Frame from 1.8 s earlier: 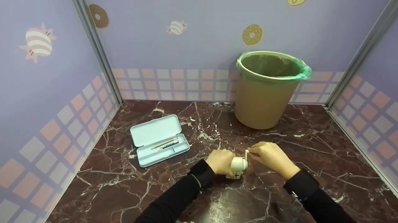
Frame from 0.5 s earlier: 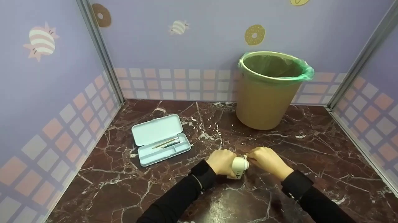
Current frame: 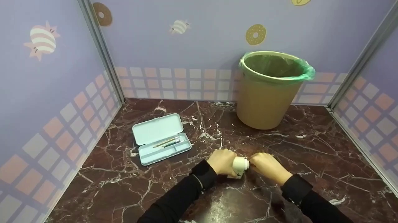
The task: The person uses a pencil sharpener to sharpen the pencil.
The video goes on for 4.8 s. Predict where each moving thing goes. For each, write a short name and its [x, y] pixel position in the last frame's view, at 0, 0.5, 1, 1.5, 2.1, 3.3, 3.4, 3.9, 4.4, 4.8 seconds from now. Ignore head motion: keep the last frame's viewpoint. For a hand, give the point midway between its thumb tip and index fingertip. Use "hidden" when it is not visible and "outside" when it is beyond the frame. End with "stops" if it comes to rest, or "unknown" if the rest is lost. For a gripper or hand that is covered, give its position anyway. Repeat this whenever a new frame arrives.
right hand: [250, 164] [248, 172] [248, 176] [249, 180] [248, 179] [252, 168] [252, 166] [251, 158] [251, 154] [249, 151]

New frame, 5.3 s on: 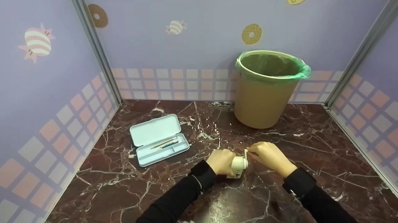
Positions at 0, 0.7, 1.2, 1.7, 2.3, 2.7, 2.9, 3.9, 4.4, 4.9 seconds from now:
right hand: [246, 150] [245, 155] [246, 159] [248, 162] [247, 171] [248, 175] [248, 176] [250, 179] stops

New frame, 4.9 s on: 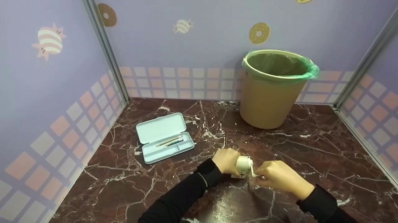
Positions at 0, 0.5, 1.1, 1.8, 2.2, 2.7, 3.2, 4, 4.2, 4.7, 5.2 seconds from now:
right hand: [255, 178] [257, 176] [256, 165] [255, 153] [254, 151] [254, 152] [253, 161] [252, 173] [252, 175] [254, 179] [256, 170]

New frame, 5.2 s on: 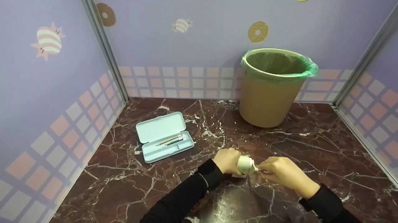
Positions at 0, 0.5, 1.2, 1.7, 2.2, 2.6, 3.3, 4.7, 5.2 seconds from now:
right hand: [256, 168] [254, 162] [254, 151] [250, 154] [254, 168] [251, 173] [254, 177] [253, 149] [251, 157]

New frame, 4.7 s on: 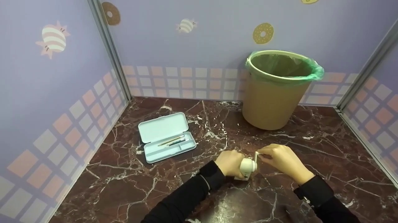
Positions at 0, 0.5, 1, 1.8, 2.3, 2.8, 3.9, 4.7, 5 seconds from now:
right hand: [256, 152] [254, 159] [256, 173] [257, 182] [257, 182] [259, 162] [254, 162] [256, 177] [256, 181]

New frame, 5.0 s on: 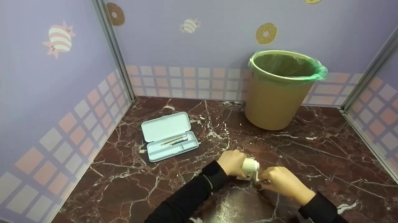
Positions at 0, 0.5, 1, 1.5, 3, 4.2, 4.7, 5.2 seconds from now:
right hand: [258, 181] [260, 177] [261, 159] [259, 152] [258, 179] [262, 172] [260, 155] [257, 153]

